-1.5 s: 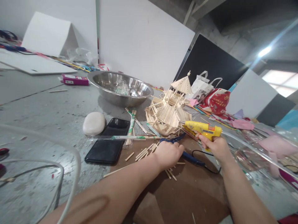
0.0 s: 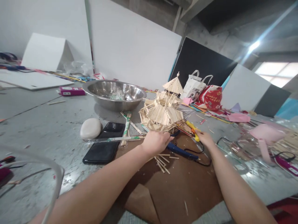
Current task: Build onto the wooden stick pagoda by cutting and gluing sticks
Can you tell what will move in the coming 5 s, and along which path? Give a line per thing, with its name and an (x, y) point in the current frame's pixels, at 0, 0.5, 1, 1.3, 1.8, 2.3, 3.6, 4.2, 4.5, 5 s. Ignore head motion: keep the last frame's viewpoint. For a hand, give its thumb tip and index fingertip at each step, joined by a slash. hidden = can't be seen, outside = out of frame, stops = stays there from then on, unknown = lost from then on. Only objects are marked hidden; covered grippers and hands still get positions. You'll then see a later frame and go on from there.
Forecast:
left hand: (172, 138)/(165, 140) (143, 112)/(142, 120) (146, 122)/(146, 126) (152, 129)/(152, 126) (147, 127)/(148, 125) (144, 124)/(145, 121) (151, 126)/(152, 125) (149, 123)/(148, 121) (139, 116)/(141, 114) (155, 124)/(164, 115)
right hand: (195, 130)/(197, 136) (182, 130)/(180, 129) (179, 125)/(177, 118) (179, 124)/(177, 116) (178, 131)/(174, 123) (175, 132)/(171, 126) (172, 130)/(169, 122) (166, 136)/(163, 123) (167, 138)/(165, 124) (167, 138)/(165, 126)

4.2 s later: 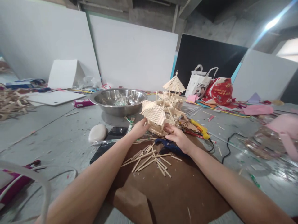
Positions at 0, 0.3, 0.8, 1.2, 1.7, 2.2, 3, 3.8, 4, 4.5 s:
left hand: (150, 125)/(149, 122) (138, 119)/(141, 117) (153, 125)/(162, 115) (155, 122)/(153, 123) (153, 129)/(152, 129) (163, 128)/(155, 125) (156, 125)/(153, 130) (140, 104)/(144, 111) (138, 107)/(139, 113) (149, 122)/(149, 122)
right hand: (165, 137)/(162, 123) (166, 138)/(164, 124) (167, 138)/(165, 126) (166, 138)/(165, 126) (167, 137)/(165, 126) (169, 125)/(168, 126) (163, 135)/(171, 143) (161, 118)/(161, 112) (158, 110)/(157, 111) (147, 132)/(148, 119)

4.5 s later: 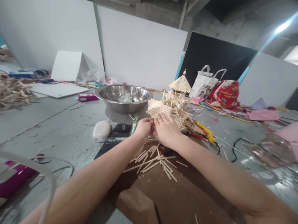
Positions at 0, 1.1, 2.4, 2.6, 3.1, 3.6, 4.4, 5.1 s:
left hand: (155, 121)/(155, 121) (158, 109)/(161, 108) (151, 93)/(150, 96) (149, 91)/(146, 94) (142, 84)/(142, 94) (148, 90)/(145, 98) (152, 100)/(154, 102) (154, 98)/(153, 103)
right hand: (153, 132)/(154, 118) (173, 127)/(168, 126) (175, 123)/(170, 123) (176, 121)/(172, 121) (154, 109)/(165, 107) (162, 106)/(165, 108) (162, 106)/(163, 108) (164, 98)/(165, 101)

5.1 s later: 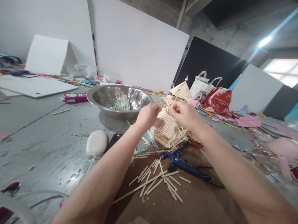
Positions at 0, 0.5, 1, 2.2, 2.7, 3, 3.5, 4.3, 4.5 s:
left hand: (159, 109)/(158, 114) (130, 80)/(127, 100) (140, 74)/(142, 91) (166, 139)/(163, 145) (174, 142)/(176, 146) (163, 134)/(162, 140) (161, 137)/(162, 139) (161, 139)/(163, 140) (163, 140)/(165, 140)
right hand: (172, 111)/(172, 113) (172, 113)/(170, 115) (150, 146)/(143, 146) (182, 116)/(181, 123) (174, 155)/(171, 157) (174, 124)/(171, 125) (169, 125)/(167, 128) (169, 122)/(167, 123) (167, 121)/(167, 122)

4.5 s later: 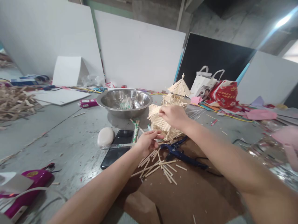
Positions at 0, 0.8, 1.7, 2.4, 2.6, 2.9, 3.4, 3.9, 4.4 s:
left hand: (159, 133)/(161, 133) (164, 137)/(163, 141) (161, 135)/(160, 138) (166, 137)/(164, 138) (167, 142)/(169, 137) (161, 133)/(174, 134) (165, 135)/(181, 137) (157, 127)/(169, 126) (168, 130)/(176, 130)
right hand: (159, 116)/(160, 117) (184, 115)/(185, 108) (175, 113)/(175, 115) (170, 137)/(166, 132) (163, 149)/(159, 137) (158, 155)/(162, 134) (165, 146)/(167, 126) (164, 154)/(161, 136) (170, 147)/(166, 137)

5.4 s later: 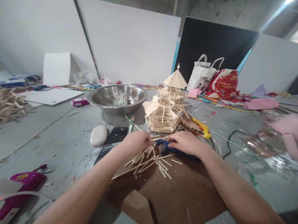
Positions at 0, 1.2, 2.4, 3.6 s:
short wooden stick: hidden (169, 130) (166, 132) (157, 111)
left hand: (148, 143)/(148, 145) (164, 139)/(163, 146) (164, 142)/(160, 147) (161, 120)/(159, 127)
right hand: (171, 145)/(169, 144) (172, 125)/(172, 130) (163, 145)/(162, 144) (173, 126)/(171, 128)

